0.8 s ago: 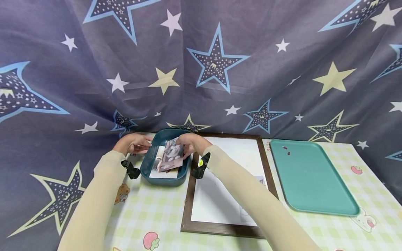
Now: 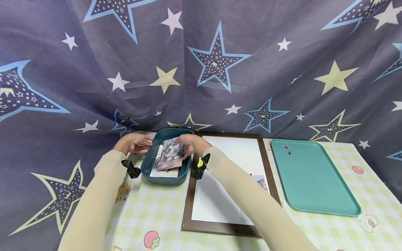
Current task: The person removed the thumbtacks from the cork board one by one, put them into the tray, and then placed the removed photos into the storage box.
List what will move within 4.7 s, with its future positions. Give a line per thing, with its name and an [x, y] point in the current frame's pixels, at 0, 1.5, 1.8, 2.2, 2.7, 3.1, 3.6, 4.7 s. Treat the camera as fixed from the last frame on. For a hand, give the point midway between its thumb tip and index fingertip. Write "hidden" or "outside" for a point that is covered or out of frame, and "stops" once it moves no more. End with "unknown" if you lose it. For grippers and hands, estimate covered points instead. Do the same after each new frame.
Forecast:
left hand: [149, 142] [148, 142] [148, 142] [148, 142] [148, 142] [148, 142] [148, 141] [238, 183]

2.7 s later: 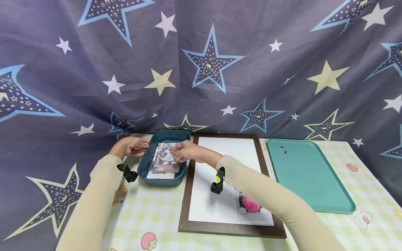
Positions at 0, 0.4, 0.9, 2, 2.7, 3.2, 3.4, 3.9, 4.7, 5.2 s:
left hand: [145, 144] [144, 144] [145, 143] [234, 182] [241, 197] stops
right hand: [168, 153] [174, 154] [199, 155] [242, 157] [241, 173] stops

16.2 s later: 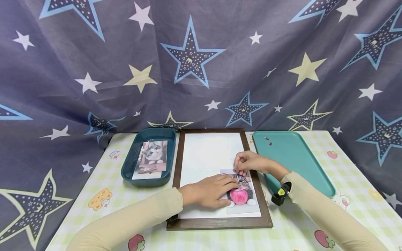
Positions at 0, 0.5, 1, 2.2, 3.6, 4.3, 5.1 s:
red thumbtack: [236, 170] [237, 171] [233, 172] [245, 151] [276, 139] stops
right hand: [231, 168] [229, 169] [228, 169] [240, 149] [269, 136] stops

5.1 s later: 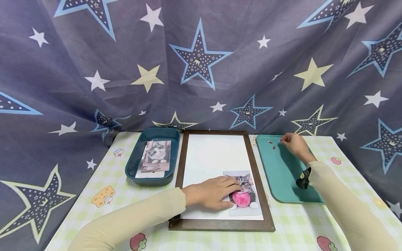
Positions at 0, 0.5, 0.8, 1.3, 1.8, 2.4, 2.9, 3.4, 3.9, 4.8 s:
right hand: [275, 141] [273, 142] [273, 143] [272, 144] [272, 144] [272, 144] [272, 144] [270, 142] [250, 142] [232, 165]

